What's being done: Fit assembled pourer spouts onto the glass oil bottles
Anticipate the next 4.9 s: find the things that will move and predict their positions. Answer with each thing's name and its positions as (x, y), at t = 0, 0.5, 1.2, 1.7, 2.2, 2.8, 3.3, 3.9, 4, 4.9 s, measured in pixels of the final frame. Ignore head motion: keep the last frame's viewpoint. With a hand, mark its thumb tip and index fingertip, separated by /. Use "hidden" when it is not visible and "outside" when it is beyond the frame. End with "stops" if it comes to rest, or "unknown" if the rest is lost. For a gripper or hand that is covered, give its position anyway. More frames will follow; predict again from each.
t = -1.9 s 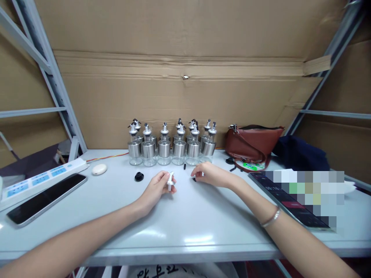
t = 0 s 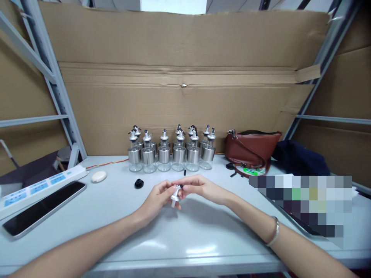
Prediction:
silver pourer spout body: (175, 197) (175, 198) (174, 187) (177, 178) (178, 183) (179, 188) (179, 179) hidden hidden hidden
small black nozzle tip: (181, 186) (183, 194) (183, 186) (185, 177) hidden hidden hidden hidden hidden hidden
black rubber stopper: (139, 184) (139, 184) (139, 185) (163, 180) (168, 183) (173, 189) (173, 182) (176, 186) (177, 186) (175, 197)
left hand: (181, 185)/(176, 193) (183, 190)/(178, 196) (140, 181)/(140, 184) (160, 185)/(164, 180) (167, 186)/(170, 185) (169, 193)/(175, 196) (173, 186)/(175, 178) (173, 189)/(175, 178) (173, 187)/(173, 176) (173, 203)/(171, 194)
right hand: (182, 190)/(173, 188) (182, 199)/(180, 192) (181, 189)/(177, 182) (183, 179)/(180, 174) (182, 188)/(179, 181) (178, 191)/(181, 188) (179, 182)/(179, 180) (177, 189)/(173, 182) (177, 189)/(172, 182) (179, 204)/(172, 198)

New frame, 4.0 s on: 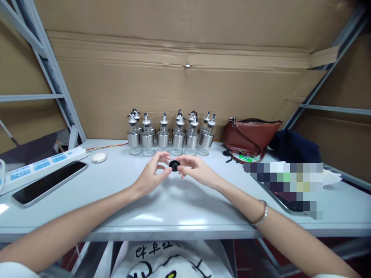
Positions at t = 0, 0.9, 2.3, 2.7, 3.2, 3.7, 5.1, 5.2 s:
silver pourer spout body: hidden hidden (162, 164) (165, 165) (168, 168) (170, 169) (169, 172) (169, 172)
small black nozzle tip: hidden hidden (165, 158) (169, 161) (173, 162) (175, 164) hidden hidden
black rubber stopper: (174, 165) (172, 175) (158, 167) (160, 168) hidden hidden hidden hidden
black spout lever: (182, 155) (182, 155) hidden (175, 170) (175, 168) (176, 169) (175, 172) (175, 172)
left hand: (171, 167)/(171, 158) (170, 181)/(168, 173) (169, 168)/(165, 169) (171, 168)/(168, 162) (173, 168)/(174, 168) (171, 168)/(174, 170) (177, 184)/(172, 174) (177, 181)/(171, 174)
right hand: (175, 169)/(170, 163) (176, 182)/(170, 177) (187, 169)/(183, 169) (178, 169)/(177, 166) (177, 170)/(175, 163) (176, 167)/(176, 163) (174, 172)/(174, 166) (174, 172)/(174, 168)

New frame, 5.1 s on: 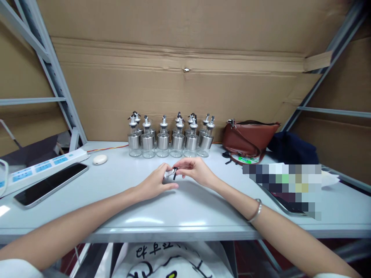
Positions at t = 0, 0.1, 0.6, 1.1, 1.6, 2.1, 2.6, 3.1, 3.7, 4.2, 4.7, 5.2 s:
left hand: (178, 186)/(172, 176) (177, 183)/(172, 176) (173, 178)/(170, 177) (174, 180)/(170, 177) (176, 182)/(168, 173) (179, 180)/(170, 177) (180, 182)/(175, 179) (178, 181)/(171, 182) (176, 176)/(172, 179) (179, 181)/(169, 181) (181, 185)/(175, 180) (181, 185)/(173, 182)

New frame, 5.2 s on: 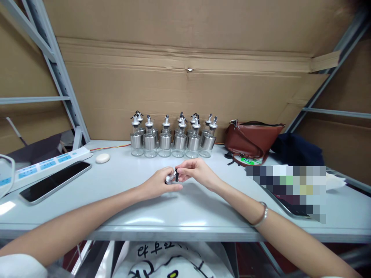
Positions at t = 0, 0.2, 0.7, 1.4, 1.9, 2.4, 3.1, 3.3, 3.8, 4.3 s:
silver pourer spout body: (170, 178) (170, 177) (171, 174) (166, 169) (174, 173) (176, 176) (176, 177) (176, 177) (176, 178) (180, 167)
black rubber stopper: (166, 181) (166, 180) (166, 178) (170, 178) (173, 177) hidden hidden hidden (175, 182) (185, 170)
black spout lever: (177, 175) (176, 176) (177, 171) (177, 181) (178, 166) (175, 168) (174, 169) (174, 169) (175, 168) (177, 162)
left hand: (183, 185)/(175, 182) (183, 186)/(176, 181) (182, 177)/(175, 180) (170, 164)/(168, 172) (176, 167)/(175, 169) (178, 175)/(175, 172) (176, 174)/(171, 165) (175, 173)/(172, 164) (177, 172)/(171, 169) (176, 164)/(169, 165)
right hand: (175, 171)/(176, 172) (174, 171)/(177, 173) (176, 173)/(175, 166) (181, 178)/(173, 179) (179, 166)/(178, 166) (177, 169)/(178, 167) (175, 172)/(177, 174) (175, 173)/(177, 175) (175, 172)/(178, 173) (182, 176)/(175, 163)

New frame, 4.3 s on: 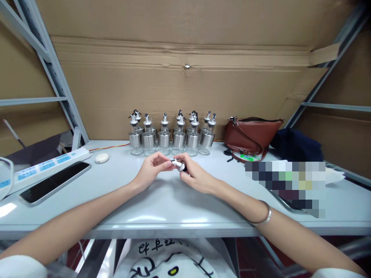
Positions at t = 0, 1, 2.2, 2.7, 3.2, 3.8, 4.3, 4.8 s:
silver pourer spout body: (179, 165) (183, 168) (182, 169) (185, 169) (185, 173) (184, 178) stops
black rubber stopper: (184, 168) (188, 171) (187, 172) (191, 171) (191, 174) hidden hidden hidden
black spout lever: (176, 160) (177, 161) (176, 167) (179, 164) (179, 168) (179, 174) (179, 170) (179, 174)
left hand: (174, 163)/(168, 163) (177, 167)/(173, 175) (179, 170)/(173, 177) (178, 170)/(174, 176) (180, 173)/(178, 179) (179, 180)/(177, 182) (179, 177)/(178, 173) (180, 179)/(178, 179)
right hand: (181, 174)/(173, 161) (175, 172)/(175, 160) (174, 175)/(177, 165) (177, 174)/(175, 157) (177, 179)/(175, 162) (176, 183)/(177, 175) (176, 181)/(176, 165) (177, 184)/(179, 175)

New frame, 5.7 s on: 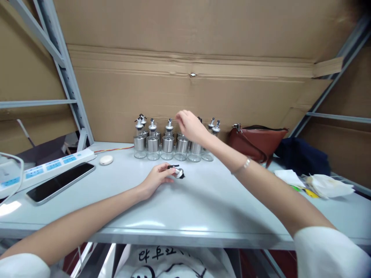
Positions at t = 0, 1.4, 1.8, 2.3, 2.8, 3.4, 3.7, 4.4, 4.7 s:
silver pourer spout body: (177, 172) (161, 151) (184, 138) (189, 145) (189, 144) (191, 149) (190, 148) (190, 154) (175, 147)
black rubber stopper: (182, 175) (162, 157) (183, 143) (189, 151) (189, 150) (191, 155) (190, 154) (189, 160) (175, 153)
black spout lever: (173, 166) hidden (187, 131) hidden hidden hidden hidden (194, 142) hidden
glass oil bottle with steel sleeve: hidden (188, 160) (186, 181) (187, 183) (187, 183) (187, 184) (187, 183) (186, 182) (175, 173)
left hand: (178, 169)/(176, 172) (166, 155)/(156, 149) (190, 144)/(186, 138) (191, 154)/(192, 143) (196, 172)/(196, 143) (199, 187)/(192, 139) (197, 188)/(190, 142) (196, 185)/(191, 148) (181, 173)/(170, 143)
right hand: (178, 120)/(174, 121) (197, 131)/(195, 133) (187, 161)/(194, 138) (183, 166)/(192, 141) (185, 168)/(194, 142) (185, 169)/(196, 150) (184, 185)/(193, 148) (187, 174)/(194, 156) (180, 172)/(178, 150)

